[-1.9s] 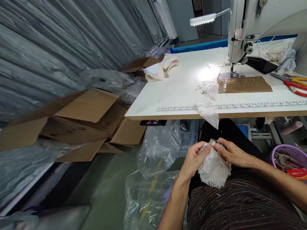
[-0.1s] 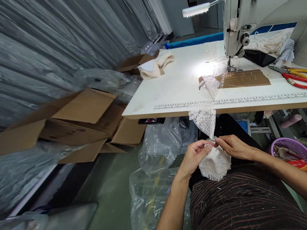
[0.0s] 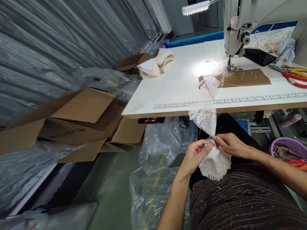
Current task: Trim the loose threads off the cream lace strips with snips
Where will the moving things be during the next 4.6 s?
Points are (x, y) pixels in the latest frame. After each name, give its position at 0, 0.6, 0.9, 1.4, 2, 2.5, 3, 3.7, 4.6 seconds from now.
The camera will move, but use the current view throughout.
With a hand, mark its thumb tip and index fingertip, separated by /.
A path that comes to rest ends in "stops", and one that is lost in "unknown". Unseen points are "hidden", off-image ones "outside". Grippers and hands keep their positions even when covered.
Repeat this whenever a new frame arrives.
blue thread snips: (215, 139) (216, 143) (223, 152) (227, 119) (225, 171) (213, 139) (221, 151) (219, 137) (215, 141)
cream lace piece: (204, 119) (204, 119) (204, 119) (208, 110) (211, 162) (213, 160) (211, 159) (213, 161) hidden
cream lace piece: (210, 86) (210, 86) (210, 86) (210, 86) (210, 86) (210, 86) (210, 86) (203, 123) (211, 162)
left hand: (214, 144)/(215, 147) (215, 146)/(215, 150) (213, 144)/(213, 145) (221, 155)/(221, 146) (211, 144)/(219, 140) (210, 142)/(213, 144) (211, 144)/(214, 146) (198, 138)/(195, 128) (209, 145)/(211, 143)
right hand: (210, 137)/(216, 149) (211, 142)/(219, 150) (212, 163)/(218, 160) (213, 119)/(217, 122) (219, 178)/(222, 185) (210, 137)/(215, 147) (210, 162)/(217, 159) (210, 137)/(213, 142) (213, 139)/(214, 148)

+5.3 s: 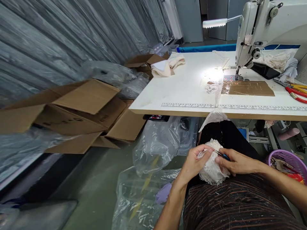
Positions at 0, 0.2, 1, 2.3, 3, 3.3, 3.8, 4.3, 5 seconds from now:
blue thread snips: (223, 155) (228, 149) (227, 145) (217, 144) (226, 157) (232, 139) (231, 135) (229, 153) (218, 144)
cream lace piece: (214, 118) (214, 118) (215, 152) (216, 166) (215, 163) (216, 164) hidden hidden hidden
cream lace piece: hidden hidden (212, 119) (212, 119) (212, 119) (212, 119) (226, 137) (220, 165) (218, 166)
left hand: (213, 150)/(215, 153) (214, 151)/(215, 142) (213, 144)/(211, 130) (214, 148)/(214, 151) (214, 151)/(213, 143) (212, 132)/(208, 125) (225, 151)/(225, 150) (218, 149)/(216, 150) (216, 150)/(215, 153)
right hand: (212, 159)/(217, 164) (219, 153)/(225, 156) (219, 145)/(216, 149) (212, 145)/(218, 154) (217, 165)/(224, 163) (225, 138)/(228, 143) (224, 136)/(223, 137) (220, 156)/(220, 160) (215, 143)/(222, 153)

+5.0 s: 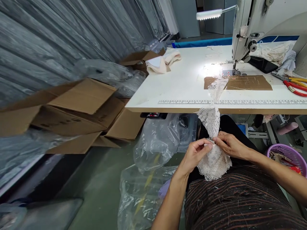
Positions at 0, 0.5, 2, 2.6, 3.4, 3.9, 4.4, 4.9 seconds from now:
blue thread snips: (215, 140) (215, 139) (216, 135) (215, 133) (225, 127) (224, 149) (213, 136) (223, 154)
cream lace piece: (210, 119) (210, 119) (213, 160) (208, 160) hidden hidden hidden hidden
cream lace piece: (218, 88) (218, 88) (218, 88) (218, 88) (215, 127) (210, 161) (213, 160) (210, 159)
left hand: (213, 145)/(213, 148) (212, 143)/(209, 148) (210, 140)/(210, 140) (210, 142)/(213, 146) (223, 144)/(220, 151) (206, 131)/(218, 130) (213, 137)/(214, 139) (210, 139)/(211, 141)
right hand: (212, 138)/(220, 148) (212, 137)/(218, 147) (217, 131)/(217, 144) (211, 135)/(214, 145) (213, 131)/(218, 132) (213, 157)/(214, 159) (210, 132)/(214, 144) (212, 164)/(221, 161)

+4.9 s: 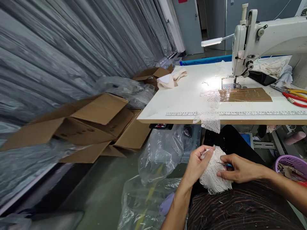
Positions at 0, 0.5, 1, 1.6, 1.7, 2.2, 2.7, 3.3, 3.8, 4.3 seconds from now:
blue thread snips: (227, 165) (226, 131) (227, 174) (217, 143) (216, 142) (216, 145) (231, 133) (226, 161) (219, 142) (215, 143)
cream lace piece: (214, 170) (222, 169) hidden hidden hidden hidden hidden hidden hidden hidden
cream lace piece: (210, 121) (210, 123) (214, 169) (217, 170) (217, 169) (217, 169) (223, 170) hidden hidden hidden
cream lace piece: (211, 100) (211, 100) (211, 100) (211, 100) (211, 100) (211, 100) (211, 100) (208, 149) (216, 167) (216, 169)
left hand: (214, 149)/(215, 151) (222, 162)/(221, 152) (205, 144)/(213, 135) (217, 146)/(216, 149) (216, 146)/(216, 149) (216, 145)/(215, 150) (222, 164)/(223, 153) (194, 140)/(212, 134) (213, 144)/(214, 146) (213, 144)/(212, 148)
right hand: (216, 175)/(225, 172) (214, 130)/(215, 132) (222, 180)/(230, 185) (214, 139)/(218, 151) (213, 140)/(219, 150) (213, 143)/(220, 151) (220, 135)/(221, 133) (215, 167)/(225, 171) (218, 138)/(218, 151) (211, 140)/(215, 151)

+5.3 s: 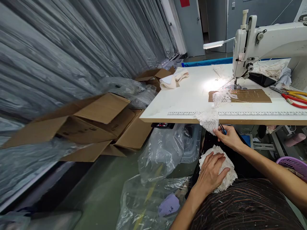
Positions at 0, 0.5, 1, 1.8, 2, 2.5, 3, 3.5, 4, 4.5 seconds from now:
blue thread snips: (223, 129) (224, 178) (217, 145) (215, 143) (214, 143) (232, 159) (232, 134) (227, 163) (218, 145) (217, 147)
cream lace piece: (209, 120) (213, 166) (216, 168) (217, 166) (217, 167) (216, 165) hidden hidden hidden hidden
cream lace piece: (222, 96) (222, 96) (222, 96) (222, 96) (222, 96) (222, 96) (225, 136) (217, 166) stops
left hand: (229, 168)/(228, 159) (206, 148)/(212, 135) (214, 146)/(215, 148) (214, 145)/(215, 150) (214, 145)/(214, 149) (213, 138)/(208, 132) (229, 152)/(226, 157) (217, 147)/(223, 152) (219, 149)/(220, 151) (219, 149)/(219, 154)
right hand: (211, 128)/(215, 135) (222, 185)/(228, 188) (214, 141)/(217, 154) (211, 140)/(219, 151) (210, 139)/(218, 150) (224, 164)/(232, 168) (221, 137)/(226, 137) (216, 167)/(218, 171) (214, 141)/(221, 154) (214, 145)/(222, 155)

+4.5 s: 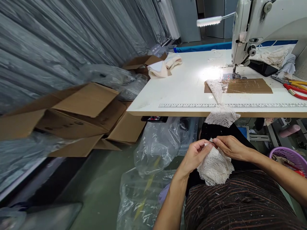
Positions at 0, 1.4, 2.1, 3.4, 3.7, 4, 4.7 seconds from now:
blue thread snips: (214, 142) (232, 134) (219, 140) (226, 123) (223, 148) (224, 167) (214, 139)
cream lace piece: (222, 117) (218, 140) (216, 163) (218, 162) hidden hidden hidden
cream lace piece: (215, 89) (215, 89) (215, 89) (213, 114) (209, 149) (211, 164) (215, 164)
left hand: (216, 144)/(216, 149) (223, 143)/(222, 139) (217, 143)/(218, 144) (228, 166)/(227, 153) (203, 134)/(201, 123) (214, 143)/(218, 140) (214, 141)/(214, 145)
right hand: (211, 140)/(219, 150) (223, 134)/(223, 136) (218, 137)/(222, 150) (214, 123)/(215, 126) (211, 151)/(217, 156) (214, 174)/(220, 177) (211, 136)/(219, 146)

